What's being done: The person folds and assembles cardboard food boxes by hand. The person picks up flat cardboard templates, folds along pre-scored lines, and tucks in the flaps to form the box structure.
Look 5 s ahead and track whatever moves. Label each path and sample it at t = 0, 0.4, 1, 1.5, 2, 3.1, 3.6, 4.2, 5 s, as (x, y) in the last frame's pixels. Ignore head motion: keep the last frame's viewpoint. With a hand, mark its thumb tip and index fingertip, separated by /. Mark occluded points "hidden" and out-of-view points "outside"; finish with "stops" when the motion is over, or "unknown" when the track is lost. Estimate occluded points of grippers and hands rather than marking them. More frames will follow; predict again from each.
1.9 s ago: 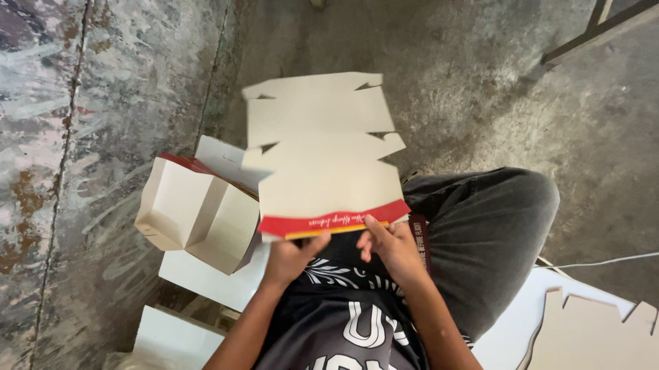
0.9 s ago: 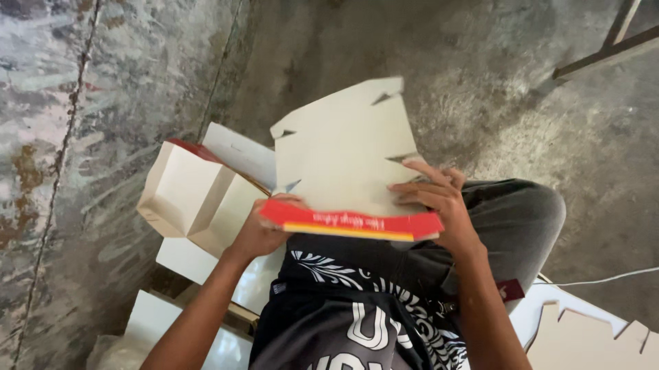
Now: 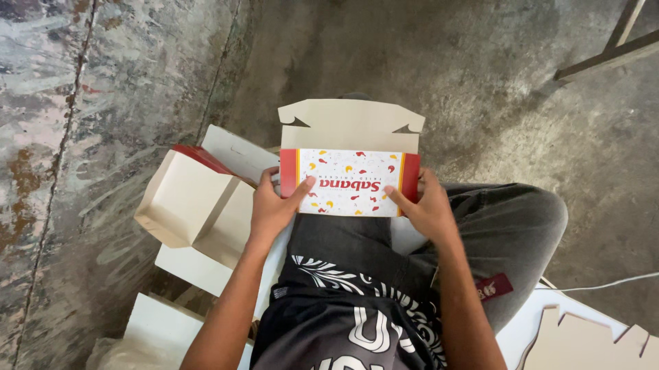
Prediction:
red and white cardboard food box template: (350, 170) (354, 173) (355, 183) (358, 183) (357, 166) (364, 209) (331, 229) (322, 243) (333, 260)
left hand: (311, 179)/(281, 168) (315, 190)/(294, 171) (320, 192)/(313, 157) (328, 234)/(348, 199) (333, 199)/(345, 174) (344, 208)/(309, 136) (297, 288)/(322, 241) (328, 267)/(329, 233) (276, 348)/(277, 328)
right hand: (394, 185)/(408, 178) (403, 161)/(398, 159) (365, 219)/(364, 194) (352, 234)/(354, 199) (382, 205)/(374, 177) (392, 155)/(407, 124) (388, 177)/(406, 151) (362, 283)/(363, 238) (341, 257)/(347, 215)

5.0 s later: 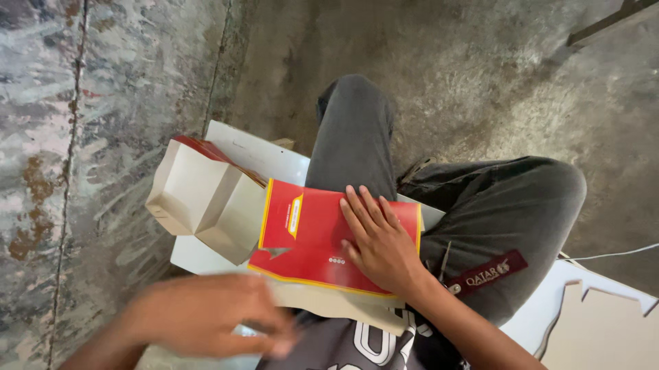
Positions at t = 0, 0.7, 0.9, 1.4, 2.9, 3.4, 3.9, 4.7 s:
red and white cardboard food box template: (335, 247) (342, 242) (344, 247) (342, 257) (342, 234) (342, 249) (347, 257) (343, 261)
left hand: (281, 337)/(282, 318) (315, 239)/(304, 186) (305, 214)/(301, 195) (311, 217)/(303, 214) (314, 154)/(317, 129) (319, 176)/(321, 168) (340, 165)/(330, 156) (329, 174)/(316, 176)
right hand: (343, 243)/(345, 199) (371, 241)/(383, 195) (380, 226)/(383, 196) (368, 210)/(378, 214) (377, 148)/(380, 132) (379, 174)/(373, 157) (353, 172)/(362, 163) (378, 174)/(387, 177)

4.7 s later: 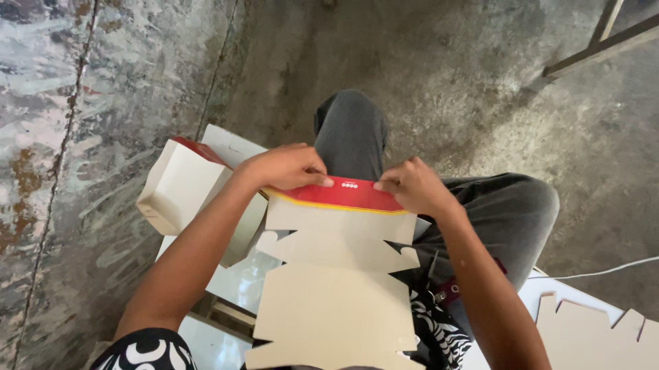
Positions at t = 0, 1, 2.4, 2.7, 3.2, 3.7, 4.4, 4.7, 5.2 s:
red and white cardboard food box template: (338, 265) (337, 254) (356, 255) (357, 257) (365, 258) (360, 257) (367, 260) stops
left hand: (329, 181)/(316, 183) (303, 158)/(301, 159) (281, 134)/(307, 145) (291, 154)/(305, 155) (317, 161)/(322, 154) (332, 154)/(319, 156) (328, 152)/(325, 160) (332, 165)/(318, 172) (335, 175)/(319, 172)
right hand: (376, 185)/(383, 187) (411, 176)/(416, 177) (335, 155)/(340, 134) (327, 145)/(335, 143) (334, 156)/(334, 144) (351, 137)/(338, 132) (343, 147)/(346, 146) stops

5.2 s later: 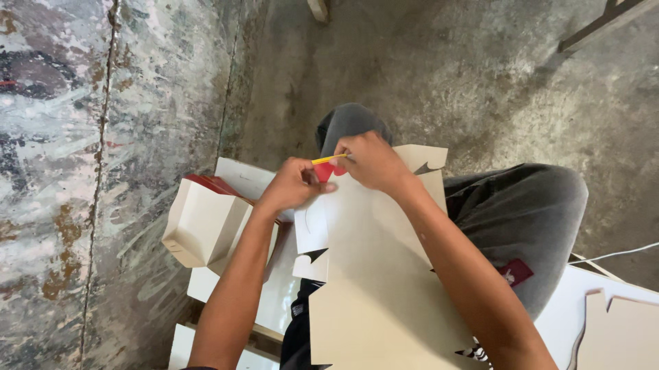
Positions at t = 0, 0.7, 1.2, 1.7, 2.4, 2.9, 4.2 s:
red and white cardboard food box template: (377, 267) (377, 270) (376, 253) (377, 244) (378, 248) stops
left hand: (335, 187)/(320, 186) (334, 185)/(324, 188) (328, 179)/(326, 165) (313, 178)/(307, 160) (380, 153)/(391, 139) (379, 149)/(383, 137) (380, 149)/(369, 151)
right hand: (334, 159)/(339, 158) (339, 158)/(342, 155) (431, 150)/(422, 150) (421, 153)/(413, 151) (397, 168)/(393, 160) (397, 156)/(387, 154) (375, 160)/(381, 166)

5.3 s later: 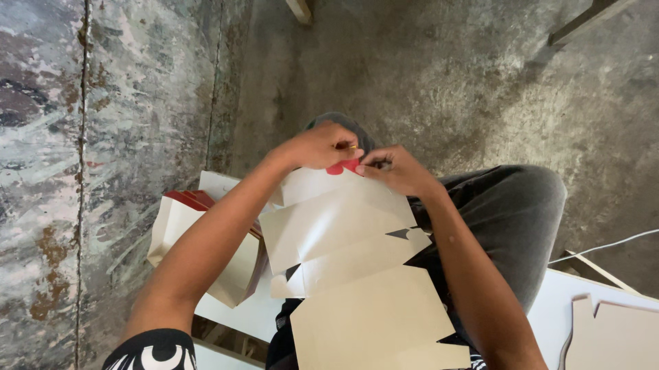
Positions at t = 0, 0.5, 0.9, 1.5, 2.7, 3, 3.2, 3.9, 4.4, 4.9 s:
red and white cardboard food box template: (352, 263) (352, 265) (351, 267) (351, 268) (354, 236) (352, 232) (362, 223) (352, 240) (370, 212) (360, 223)
left hand: (359, 155)/(343, 159) (362, 156)/(343, 162) (363, 157)/(348, 161) (356, 160)/(344, 162) (344, 135)/(335, 138) (329, 140)/(317, 141) (322, 139)/(308, 144) (284, 181)/(287, 172) (298, 183)/(293, 173) (299, 180)/(298, 173)
right hand: (358, 172)/(360, 173) (362, 171)/(361, 174) (360, 173)/(363, 176) (360, 175)/(362, 177) (383, 186)/(386, 185) (373, 174)/(370, 173) (374, 165)/(375, 161) (329, 195)/(340, 148) (339, 172)/(343, 160) (342, 174)/(342, 166)

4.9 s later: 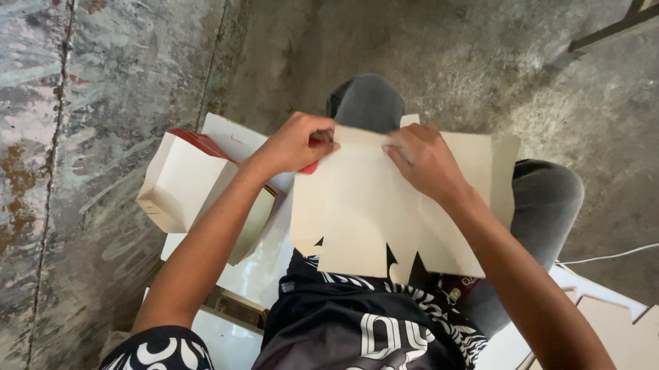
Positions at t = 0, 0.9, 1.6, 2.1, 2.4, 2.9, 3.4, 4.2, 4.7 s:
red and white cardboard food box template: (396, 203) (392, 201) (391, 191) (393, 197) (398, 212) (399, 217) (395, 217) (394, 193) (381, 154)
left hand: (338, 146)/(338, 139) (331, 161)/(329, 152) (325, 162)/(334, 160) (336, 162)/(334, 159) (347, 171)/(336, 164) (350, 174)/(350, 168) (343, 172)/(341, 167) (339, 159)/(327, 153) (344, 114)/(334, 112)
right hand: (385, 149)/(388, 140) (382, 162)/(391, 134) (389, 186)/(381, 161) (368, 165)/(374, 158) (367, 168)/(374, 165) (363, 165)/(366, 169) (366, 166)/(366, 168) (361, 161)/(366, 145) (396, 227)/(378, 202)

